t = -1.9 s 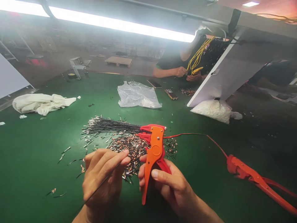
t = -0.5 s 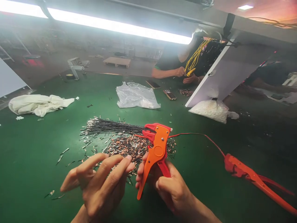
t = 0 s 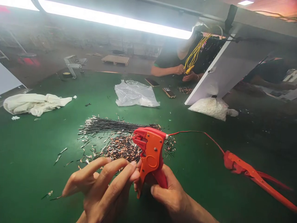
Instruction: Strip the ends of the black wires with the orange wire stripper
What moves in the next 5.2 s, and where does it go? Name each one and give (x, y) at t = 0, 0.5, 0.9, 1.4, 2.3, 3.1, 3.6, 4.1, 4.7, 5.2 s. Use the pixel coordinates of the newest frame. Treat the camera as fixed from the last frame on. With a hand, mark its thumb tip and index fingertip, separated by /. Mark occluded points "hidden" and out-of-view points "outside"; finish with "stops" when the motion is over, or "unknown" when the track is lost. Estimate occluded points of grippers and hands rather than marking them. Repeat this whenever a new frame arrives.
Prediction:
orange and red wire stripper: (152, 160) (150, 160) (149, 163) (150, 165) (151, 162) (160, 147) (162, 147) (153, 158) (152, 164) (149, 169)
thin black wire: hidden hidden hidden hidden (105, 216) (104, 183) (104, 173) (82, 160) (69, 160) (75, 161)
left hand: (128, 167)/(133, 169) (126, 172)/(130, 169) (129, 176)/(134, 171) (130, 173)/(135, 173) (132, 167)/(136, 168) (134, 161)/(138, 164) (145, 164)/(146, 172) (123, 147)/(124, 148) (111, 141)/(113, 140) (116, 147)/(117, 145)
right hand: (145, 193)/(139, 174) (144, 187)/(137, 172) (142, 191)/(136, 182) (145, 188)/(141, 187) (145, 179)/(144, 190) (153, 160)/(147, 158) (148, 168)/(148, 160) (149, 197)/(138, 176) (150, 205)/(138, 186) (151, 215)/(135, 193)

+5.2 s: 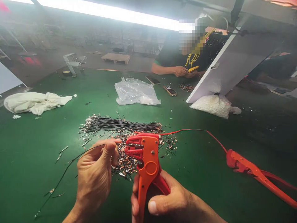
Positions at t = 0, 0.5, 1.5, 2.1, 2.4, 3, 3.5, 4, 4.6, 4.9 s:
orange and red wire stripper: (150, 168) (150, 171) (150, 172) (153, 172) (152, 169) (148, 164) (161, 144) (164, 143) (161, 146) (161, 145)
thin black wire: (73, 160) (75, 158) (75, 156) (76, 156) (76, 155) (81, 153) (95, 152) (119, 154) (119, 155) (119, 156)
left hand: (116, 146)/(117, 144) (117, 145)/(116, 146) (118, 144)/(116, 147) (120, 146)/(118, 148) (121, 144)/(118, 149) (121, 142)/(118, 146) (128, 147)/(128, 151) (142, 157)/(139, 159) (143, 160)/(140, 169) (140, 158)/(139, 171)
right hand: (152, 215)/(135, 192) (152, 218)/(136, 197) (145, 219)/(141, 203) (144, 208)/(144, 207) (145, 201)/(146, 204) (147, 197)/(139, 188) (153, 160)/(147, 157) (151, 163)/(151, 154) (147, 166)/(149, 158) (149, 165)/(150, 156)

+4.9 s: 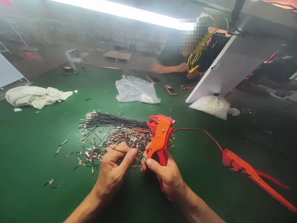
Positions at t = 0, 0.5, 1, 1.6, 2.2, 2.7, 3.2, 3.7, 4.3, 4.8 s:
orange and red wire stripper: (159, 141) (164, 140) (164, 140) (161, 143) (162, 143) (169, 141) (165, 141) (159, 150) (153, 159) (151, 163)
thin black wire: (117, 150) (117, 149) (116, 150) (113, 151) (114, 152) (93, 150) (95, 151) (69, 156) (73, 153) (75, 153)
left hand: (138, 152)/(137, 165) (138, 151)/(138, 164) (136, 151)/(137, 167) (134, 152)/(135, 164) (137, 152)/(138, 169) (139, 159)/(138, 156) (135, 156)/(142, 156) (116, 151)/(119, 149) (115, 151)/(118, 149) (118, 152)/(120, 152)
right hand: (146, 159)/(148, 152) (149, 159)/(151, 150) (149, 159)/(151, 149) (148, 163)/(150, 154) (148, 160)/(149, 153) (152, 158)/(155, 149) (152, 160)/(154, 151) (156, 183)/(145, 171) (151, 200)/(139, 183) (150, 207)/(139, 189)

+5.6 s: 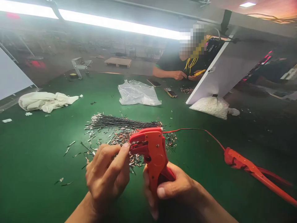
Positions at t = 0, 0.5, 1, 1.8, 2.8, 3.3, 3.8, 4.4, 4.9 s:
orange and red wire stripper: (157, 159) (157, 159) (157, 159) (156, 151) (169, 139) (167, 141) (162, 143) (150, 144) (169, 129)
thin black wire: (90, 150) (91, 148) (91, 146) (95, 140) (102, 155) (105, 158) (108, 160) (104, 164) (100, 165)
left hand: (125, 152)/(130, 148) (123, 152)/(131, 148) (122, 150)/(131, 146) (127, 144)/(131, 140) (139, 155)/(146, 153) (143, 158)/(149, 154) (144, 159)/(150, 162) (143, 158)/(151, 163) (136, 155)/(143, 161)
right hand: (159, 199)/(148, 187) (153, 193)/(149, 190) (151, 185)/(152, 186) (146, 168)/(153, 181) (153, 152)/(153, 148) (154, 153)/(153, 149) (157, 158)/(153, 150) (151, 152)/(151, 147) (168, 143)/(165, 137)

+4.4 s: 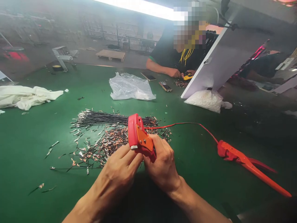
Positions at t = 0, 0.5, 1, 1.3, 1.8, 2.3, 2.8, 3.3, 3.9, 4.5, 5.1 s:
orange and red wire stripper: (143, 142) (163, 124) (162, 131) (157, 132) (149, 137) (148, 138) (149, 137) (152, 136) (153, 136) (153, 138) (156, 134)
thin black wire: (88, 167) (84, 169) (79, 166) (83, 167) (78, 169) (80, 170) (80, 170) (79, 168) (80, 167) (74, 166) (155, 171)
left hand: (135, 157)/(144, 162) (127, 155)/(135, 160) (128, 152)/(134, 150) (132, 155)/(140, 153) (133, 155)/(138, 151) (135, 156)/(138, 150) (135, 156)/(138, 151) (134, 156)/(137, 154) (133, 154)/(140, 145) (126, 155)/(132, 150) (141, 175)/(151, 174)
right hand: (144, 149)/(144, 144) (162, 139)/(159, 133) (149, 143)/(148, 141) (145, 148)/(144, 143) (140, 156)/(137, 159) (139, 158)/(135, 160) (139, 159)/(134, 147) (144, 157)/(137, 146) (143, 155)/(138, 150) (139, 164)/(134, 150) (145, 152)/(142, 140)

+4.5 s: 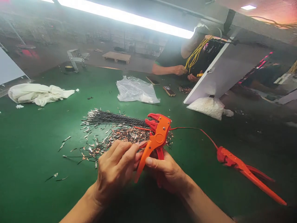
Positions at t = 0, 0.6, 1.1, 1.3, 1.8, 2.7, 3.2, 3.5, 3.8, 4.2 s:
orange and red wire stripper: (158, 139) (161, 135) (161, 136) (162, 135) (155, 144) (154, 149) (154, 147) (154, 142) (162, 138) (164, 139)
thin black wire: (91, 157) (159, 168) (160, 169) (157, 172) (91, 150) (92, 149) (92, 150) (93, 153) (92, 151) (98, 149)
left hand: (133, 152)/(140, 148) (146, 170)/(155, 171) (146, 172)/(155, 172) (143, 174)/(153, 173) (132, 149)/(138, 146) (134, 150)/(141, 153) (134, 149)/(140, 151) (136, 149)/(139, 150) (136, 149)/(141, 147) (143, 155)/(147, 152)
right hand: (146, 160)/(141, 148) (150, 151)/(147, 140) (155, 168)/(147, 143) (158, 169)/(148, 145) (157, 180)/(141, 162) (155, 169)/(147, 180) (152, 153)/(147, 173) (153, 147)/(145, 164) (154, 150)/(148, 147) (149, 154)/(149, 152)

